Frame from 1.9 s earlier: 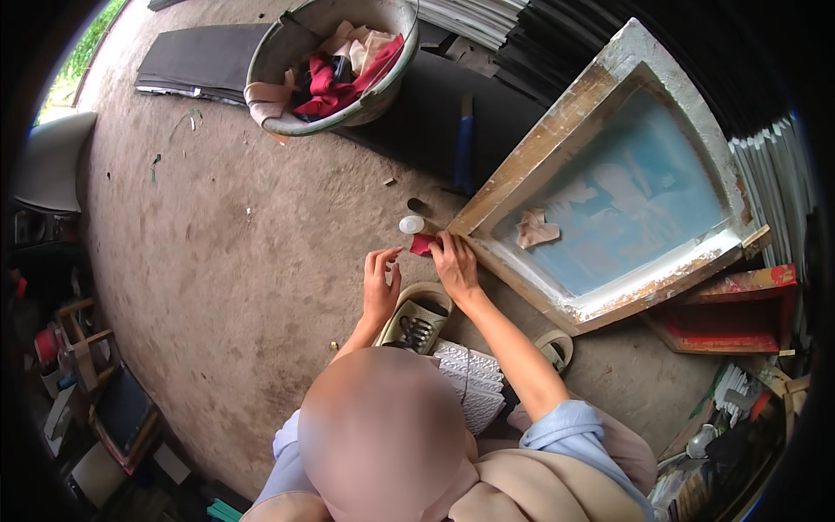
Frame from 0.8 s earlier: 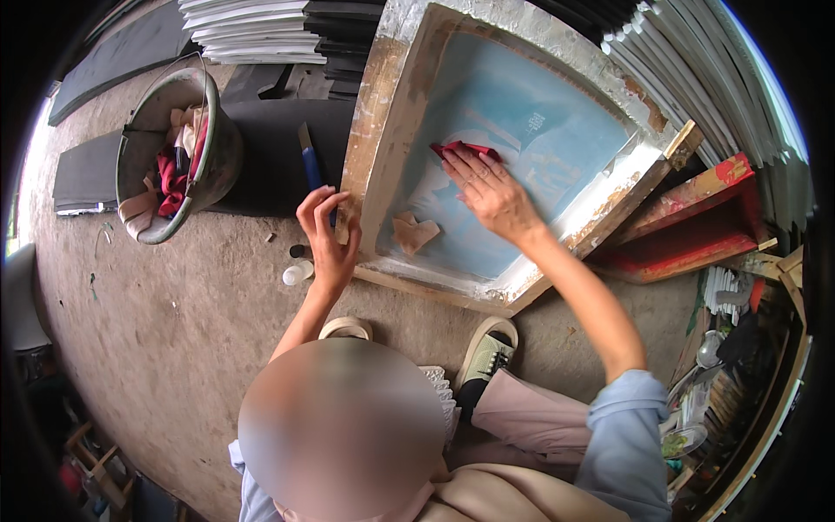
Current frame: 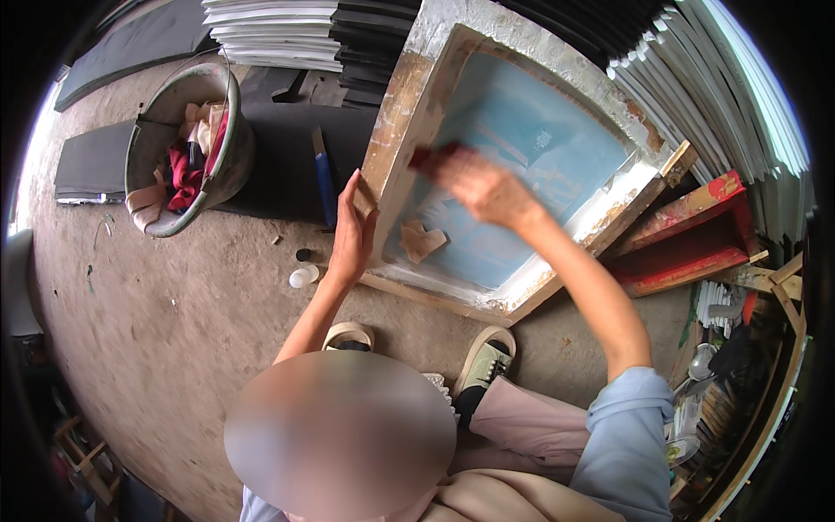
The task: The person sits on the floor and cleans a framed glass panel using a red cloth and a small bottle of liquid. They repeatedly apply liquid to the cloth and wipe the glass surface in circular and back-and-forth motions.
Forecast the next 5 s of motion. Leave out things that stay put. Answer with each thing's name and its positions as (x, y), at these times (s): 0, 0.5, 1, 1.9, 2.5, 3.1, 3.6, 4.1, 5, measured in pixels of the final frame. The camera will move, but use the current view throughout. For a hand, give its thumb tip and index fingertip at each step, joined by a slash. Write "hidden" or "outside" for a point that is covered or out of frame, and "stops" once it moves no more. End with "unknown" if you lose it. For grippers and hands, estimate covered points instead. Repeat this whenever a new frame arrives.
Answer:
small red cloth: (438, 159) (549, 89) (464, 202) (480, 114) (485, 207) (419, 240) (427, 230) (381, 278) (380, 281)
small beige cloth: (421, 240) (421, 240) (421, 240) (421, 240) (421, 240) (421, 240) (421, 240) (421, 240) (378, 277)
left hand: (374, 211)/(355, 171) (372, 214)/(352, 174) (369, 213)/(352, 175) (367, 233)/(344, 186) (363, 244)/(357, 204) (365, 245)/(358, 204) (360, 272)/(365, 233) (363, 289)/(359, 251) (365, 272)/(358, 261)
right hand: (457, 184)/(433, 168) (505, 116)/(513, 72) (482, 221)/(464, 197) (471, 157)/(455, 126) (451, 242)/(468, 206) (425, 264)/(412, 245) (444, 249)/(420, 236) (395, 285)/(381, 276) (427, 254)/(427, 245)

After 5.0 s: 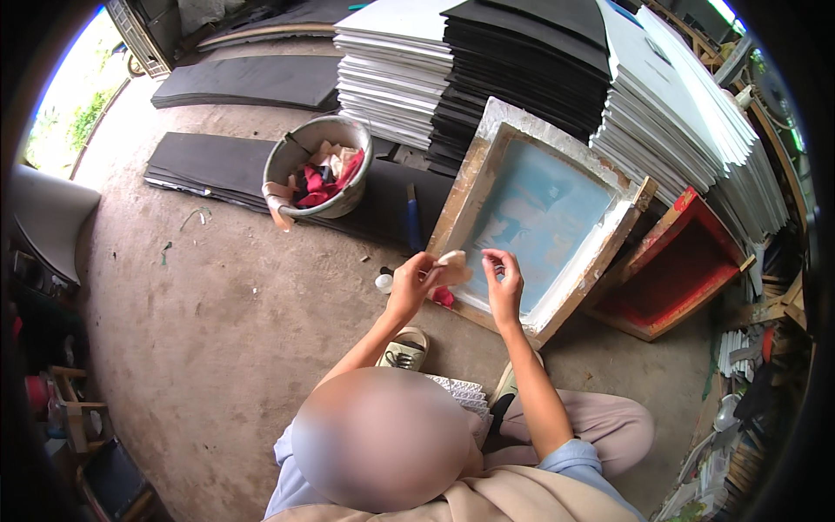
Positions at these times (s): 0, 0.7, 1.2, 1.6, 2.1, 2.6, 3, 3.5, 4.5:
small beige cloth: (453, 268) (427, 290) (431, 286) (444, 284) (440, 284) (423, 284) (466, 266) (514, 237) (519, 219)
small translucent plastic bottle: (385, 282) (387, 288) (405, 286) (422, 282) (428, 285) (397, 288) stops
left hand: (441, 271)/(437, 264) (395, 296)/(385, 275) (413, 297)/(409, 274) (424, 296)/(424, 272) (427, 298)/(427, 272) (405, 295)/(402, 275) (402, 285)/(396, 262) (447, 278)/(447, 247) (441, 287)/(439, 244)
right hand: (485, 259)/(485, 253) (428, 283)/(429, 282) (435, 272)/(434, 274) (447, 277)/(443, 272) (448, 283)/(446, 276) (427, 279)/(421, 278) (478, 259)/(472, 258) (512, 248)/(503, 227) (500, 238)/(498, 211)

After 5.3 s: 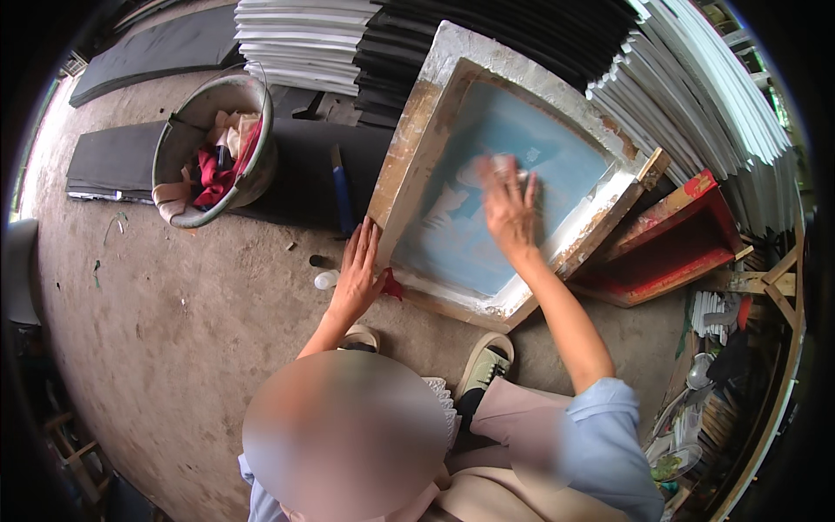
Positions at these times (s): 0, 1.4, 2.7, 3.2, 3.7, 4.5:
small red cloth: (391, 284) (391, 284) (391, 284) (456, 224) (490, 155) (441, 205)
small beige cloth: (504, 171) (539, 178) hidden (459, 287) stops
left hand: (383, 276)/(377, 227) (384, 273)/(371, 228) (384, 310)/(364, 273) (382, 282)/(369, 254) (371, 262)/(359, 233) (377, 257)/(366, 225)
right hand: (486, 194)/(478, 161) (516, 203)/(504, 176) (446, 292)/(437, 275) (458, 227)/(461, 221) (497, 171)/(487, 156) (459, 232)/(439, 202)

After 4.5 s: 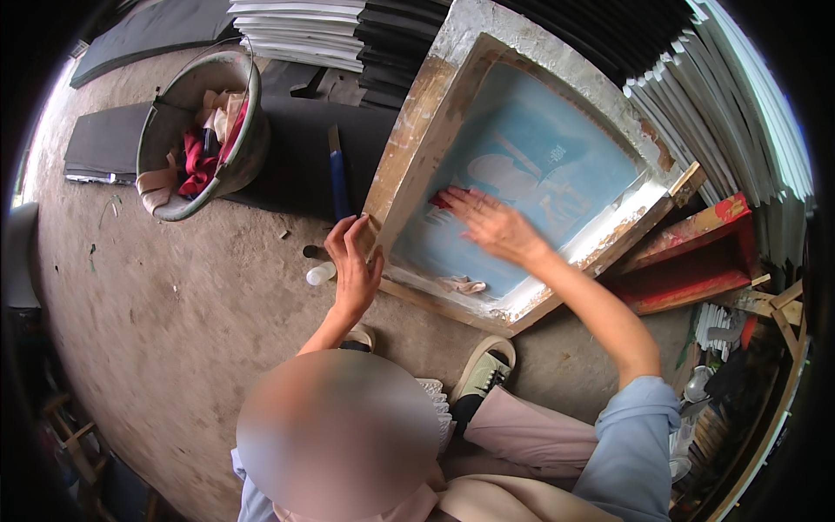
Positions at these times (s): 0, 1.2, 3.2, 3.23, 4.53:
small red cloth: (449, 198) (488, 179) (527, 122) (475, 140) (451, 174)
left hand: (376, 250)/(364, 216) (371, 243)/(361, 200) (370, 245)/(361, 204) (370, 245)/(362, 204) (364, 267)/(376, 230)
right hand: (466, 228)/(447, 194) (499, 206)/(489, 178) (500, 160)/(516, 125) (483, 181)/(491, 148) (449, 220)/(438, 189)

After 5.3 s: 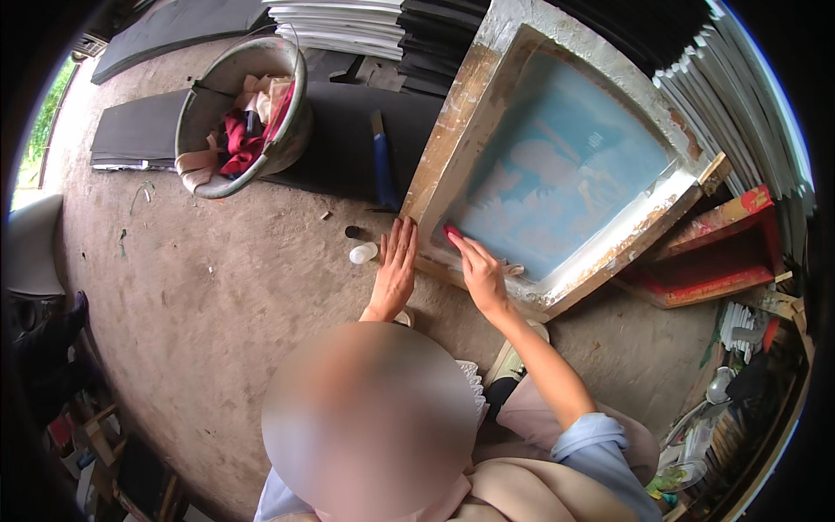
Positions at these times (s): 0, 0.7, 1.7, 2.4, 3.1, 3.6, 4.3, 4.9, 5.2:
small red cloth: (454, 235) (444, 249) stops
small beige cloth: (511, 269) (491, 248) (373, 328) (389, 258) (397, 237) (397, 254) (401, 261) (397, 250) (436, 238)
small translucent plastic bottle: (363, 253) (363, 253) (363, 253) (364, 253) (366, 253) (378, 272) (379, 270) (364, 251) (366, 247)
left hand: (403, 263)/(414, 225) (417, 280)/(420, 245) (354, 251)/(356, 241) (393, 235)/(391, 227) (383, 260)/(372, 237) (391, 277)/(385, 246) (386, 273)/(381, 247) (385, 256)/(376, 232) (388, 255)/(378, 227)
right hand: (463, 255)/(453, 235) (498, 242)/(500, 240) (394, 273)/(389, 250) (403, 246)/(406, 217) (410, 229)/(414, 227) (418, 246)/(414, 239) (414, 248)/(410, 240) (413, 245)/(410, 239) (461, 235)/(459, 228)

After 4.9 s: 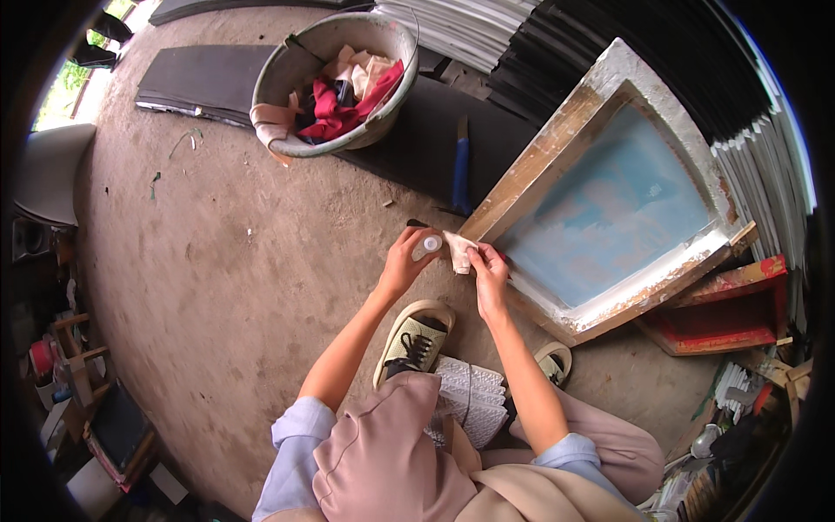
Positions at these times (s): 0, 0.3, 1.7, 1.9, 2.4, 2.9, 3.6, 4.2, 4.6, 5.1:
small beige cloth: (459, 252) (498, 248) (551, 209) (546, 215) (534, 230) (523, 243) hidden hidden hidden hidden
left hand: (438, 256)/(435, 231) (443, 256)/(440, 227) (478, 232)/(483, 218) (478, 232)/(482, 219) (478, 236)/(481, 221) stops
right hand: (469, 251)/(466, 245) (517, 250)/(515, 243) (545, 225)/(541, 221) (537, 231)/(530, 224) (546, 217)/(541, 214) (527, 250)/(522, 249) (537, 234)/(532, 233) (520, 241)/(518, 238) (526, 237)/(522, 235) (538, 227)/(535, 226)

